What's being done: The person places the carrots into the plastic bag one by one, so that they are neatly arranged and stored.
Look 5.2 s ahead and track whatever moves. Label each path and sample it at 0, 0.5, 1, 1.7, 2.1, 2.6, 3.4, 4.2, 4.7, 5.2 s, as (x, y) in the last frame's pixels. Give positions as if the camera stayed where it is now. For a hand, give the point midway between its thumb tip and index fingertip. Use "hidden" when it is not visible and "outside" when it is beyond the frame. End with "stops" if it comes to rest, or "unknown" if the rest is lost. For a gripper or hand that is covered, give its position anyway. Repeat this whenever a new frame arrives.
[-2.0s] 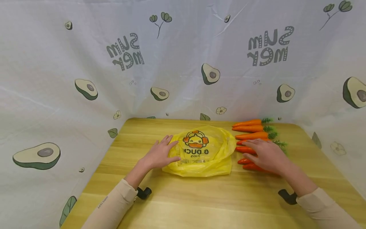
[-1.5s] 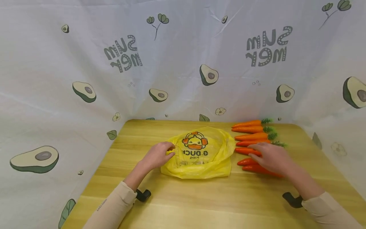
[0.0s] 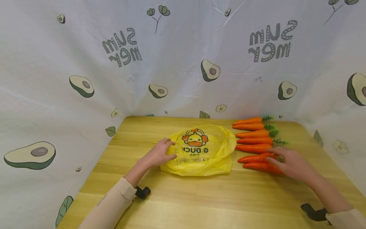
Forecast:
orange toy carrot: (264, 167) (264, 167) (264, 167) (265, 169) (265, 169) (265, 170) (264, 170) (262, 166) (257, 159) (250, 151)
right hand: (273, 157) (277, 159) (276, 164) (279, 168) (280, 170) (280, 171) (281, 170) (279, 165) (273, 156) (264, 149)

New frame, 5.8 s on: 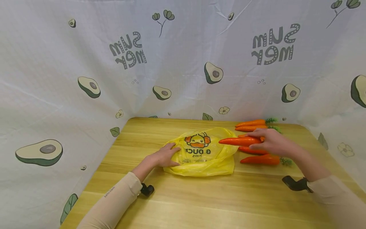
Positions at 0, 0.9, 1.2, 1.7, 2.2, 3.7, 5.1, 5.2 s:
orange toy carrot: (241, 141) (220, 136) (213, 135) (205, 137) stops
right hand: (255, 143) (232, 136) (226, 135) (218, 136) (215, 138) (216, 136) (221, 135) (222, 135)

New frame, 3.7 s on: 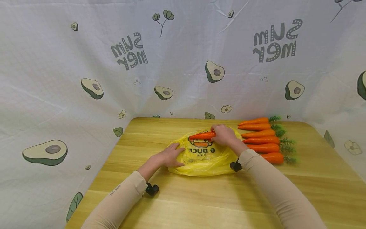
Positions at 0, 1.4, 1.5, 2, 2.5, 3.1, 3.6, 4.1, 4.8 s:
right hand: (218, 135) (223, 134) (224, 134) (234, 136) (242, 137) (251, 141) (257, 144) (266, 147) (273, 150)

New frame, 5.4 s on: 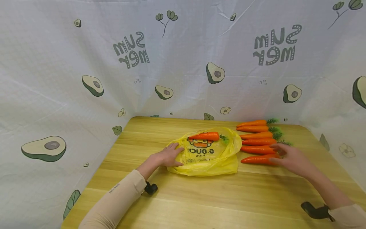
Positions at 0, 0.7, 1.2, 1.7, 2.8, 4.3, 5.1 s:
right hand: (277, 154) (279, 157) (280, 159) stops

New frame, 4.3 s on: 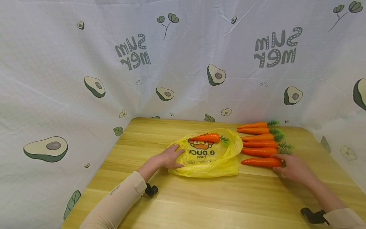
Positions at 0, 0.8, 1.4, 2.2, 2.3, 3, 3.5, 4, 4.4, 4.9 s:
orange toy carrot: (262, 162) (261, 161) (262, 160) (260, 155) (261, 154) (264, 147) (256, 142) (247, 139) (240, 137) (230, 133)
right hand: (282, 163) (280, 163) (280, 162) (277, 159) (278, 157) (281, 150) (274, 145) (264, 140) (256, 137) (247, 133)

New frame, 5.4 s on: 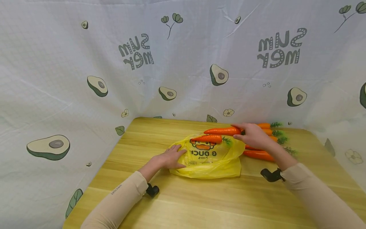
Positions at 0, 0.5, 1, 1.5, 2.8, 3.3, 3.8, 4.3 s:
orange toy carrot: (224, 131) (215, 131) (208, 131) (204, 137) (206, 143) stops
right hand: (240, 131) (232, 131) (223, 131) (219, 135) (221, 142) (221, 145) stops

